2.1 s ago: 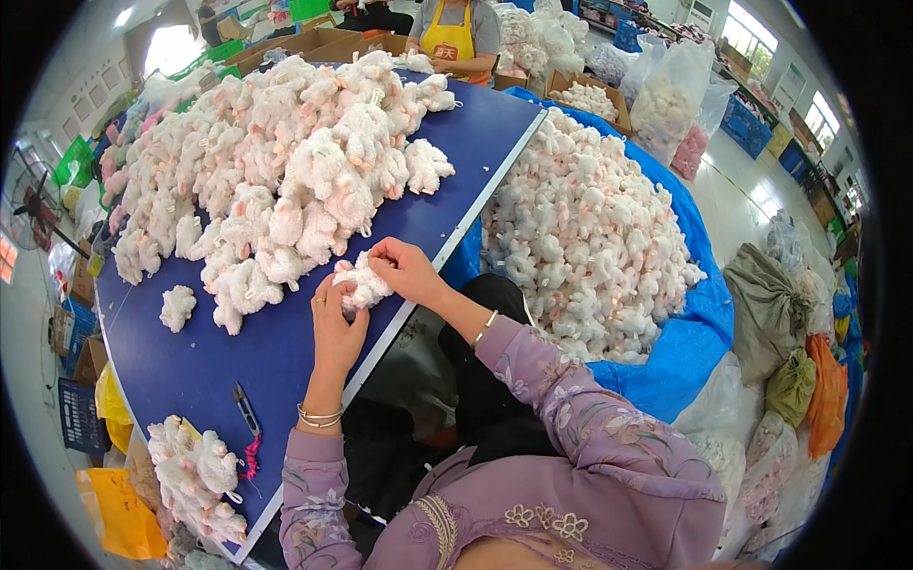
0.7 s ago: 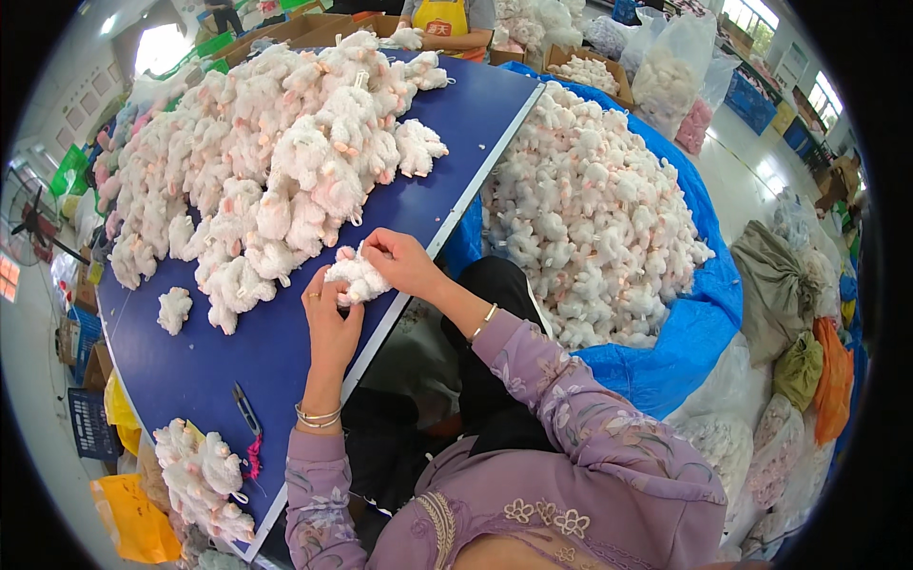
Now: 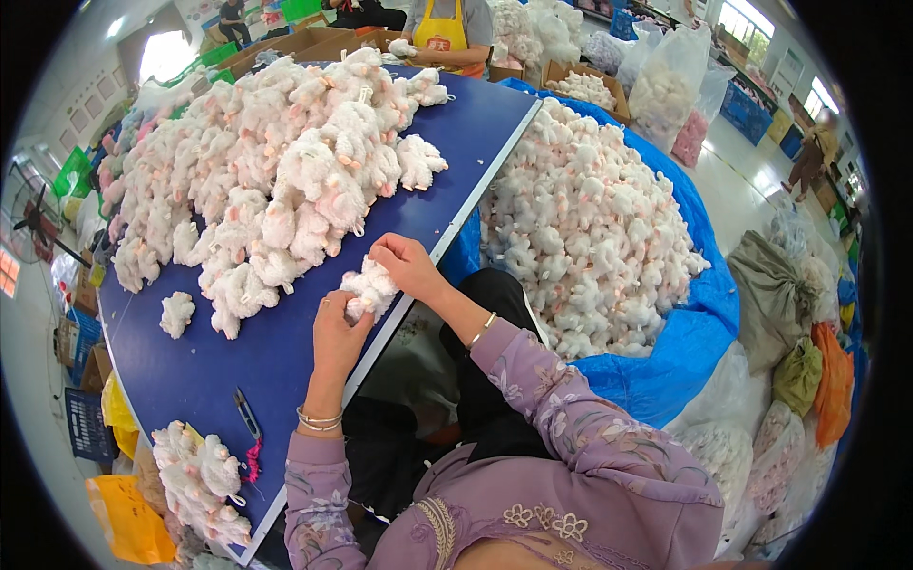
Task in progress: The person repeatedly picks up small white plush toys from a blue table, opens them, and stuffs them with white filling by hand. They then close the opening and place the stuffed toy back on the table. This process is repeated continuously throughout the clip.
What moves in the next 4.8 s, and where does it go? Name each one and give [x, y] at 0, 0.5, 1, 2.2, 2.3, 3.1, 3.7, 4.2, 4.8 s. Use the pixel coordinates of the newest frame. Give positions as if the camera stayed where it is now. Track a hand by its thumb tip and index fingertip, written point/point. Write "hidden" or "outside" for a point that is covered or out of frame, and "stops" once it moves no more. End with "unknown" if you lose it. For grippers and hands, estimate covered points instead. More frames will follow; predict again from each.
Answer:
white plush toy with pink ears: [369, 289] [352, 297] [336, 305] [327, 264] [327, 262] [312, 264] [295, 287] [287, 284] [294, 279]
left hand: [368, 312]/[355, 305] [317, 285]/[325, 300] [285, 282]/[302, 294] [322, 281]/[316, 257] [312, 277]/[318, 258] [330, 269]/[335, 257] [298, 283]/[317, 293] [297, 284]/[309, 282] [315, 286]/[319, 272]
right hand: [371, 255]/[370, 255] [360, 272]/[370, 282] [336, 282]/[338, 277] [350, 266]/[346, 250] [350, 265]/[343, 248] [355, 280]/[341, 265] [328, 302]/[312, 288] [324, 298]/[321, 286] [332, 281]/[336, 271]

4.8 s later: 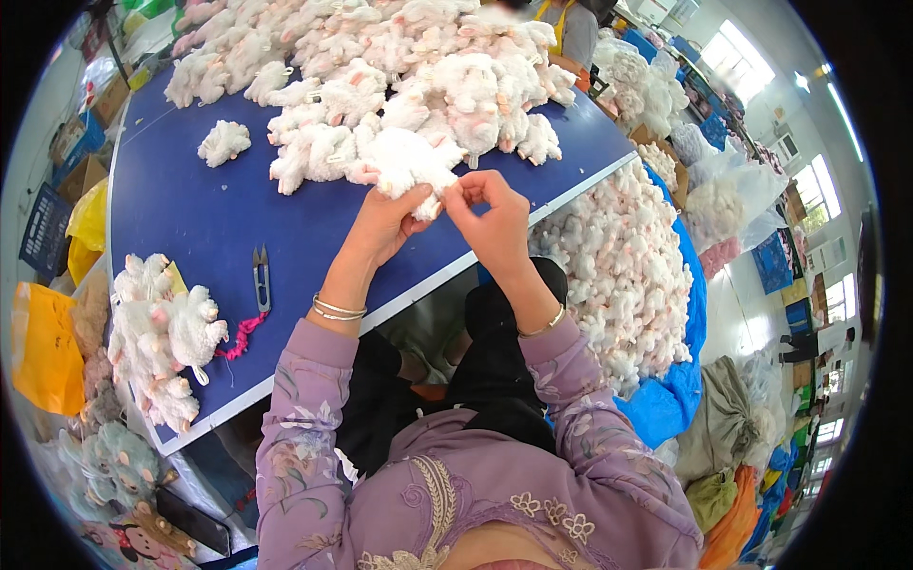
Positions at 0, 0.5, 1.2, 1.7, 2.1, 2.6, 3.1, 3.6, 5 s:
white plush toy with pink ears: [409, 167] [400, 164] [397, 171] [344, 153] [420, 209] [514, 279] hidden hidden hidden
left hand: [427, 185]/[431, 176] [425, 187]/[423, 172] [414, 181]/[416, 175] [350, 155]/[363, 161] [416, 237]/[416, 218] [399, 224]/[417, 226] [380, 205]/[403, 211] [369, 203]/[392, 209] [419, 202]/[431, 204]
right hand: [453, 189]/[462, 183] [443, 193]/[438, 197] [416, 216]/[431, 209] [446, 215]/[455, 217] [446, 220]/[436, 222] [526, 287]/[507, 292] [813, 251]/[815, 244] [745, 248]/[743, 240] [516, 147]/[530, 135]

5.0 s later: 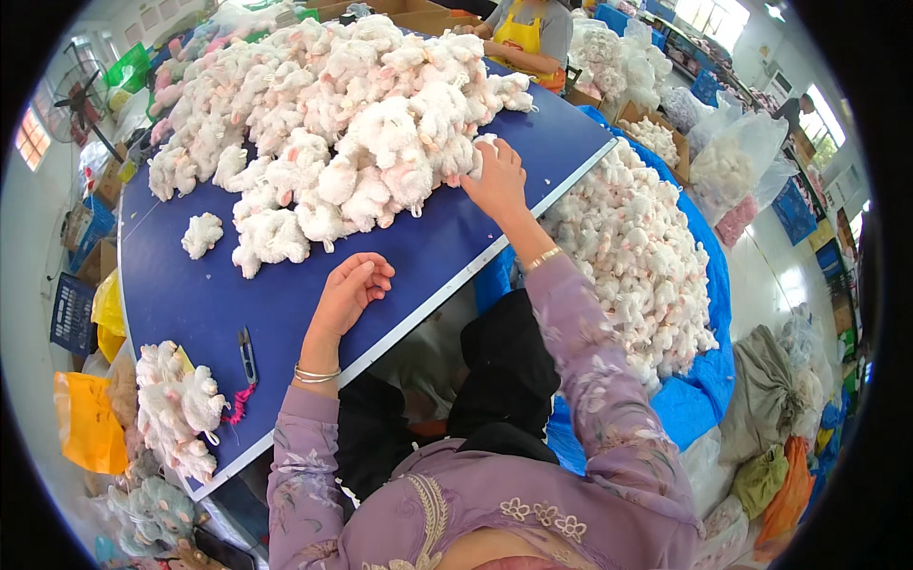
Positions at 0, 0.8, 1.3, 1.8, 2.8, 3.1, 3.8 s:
white plush toy with pink ears: [479, 157] [384, 258] [372, 264] [380, 270] [344, 250] [346, 255] [336, 253]
left hand: [368, 264]/[383, 262] [378, 268]/[389, 248] [350, 257]/[355, 237] [353, 254]/[363, 242] [345, 256]/[360, 239] [352, 260]/[364, 246] [340, 248]/[355, 249]
right hand: [467, 176]/[479, 160] [404, 269]/[400, 256] [410, 274]/[407, 266] [413, 224]/[405, 224] [398, 221]/[393, 217] [374, 258]/[375, 244] [379, 289]/[369, 266]

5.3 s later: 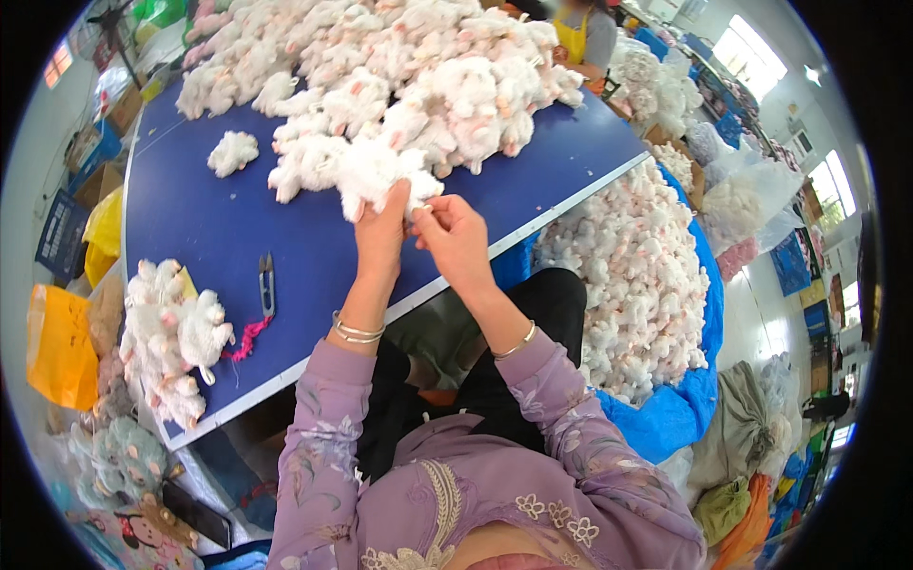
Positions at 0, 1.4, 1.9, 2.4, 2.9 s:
white plush toy with pink ears: [385, 178] [452, 219] [445, 190] [474, 197] [784, 219]
left hand: [403, 182]/[399, 178] [423, 205]/[438, 208] [444, 216]/[440, 219] [443, 207]/[449, 232] [373, 183]/[383, 194]
right hand: [414, 214]/[417, 214] [476, 193]/[473, 191] [466, 208]/[467, 193] [497, 213]/[503, 204] [670, 192]/[650, 167]

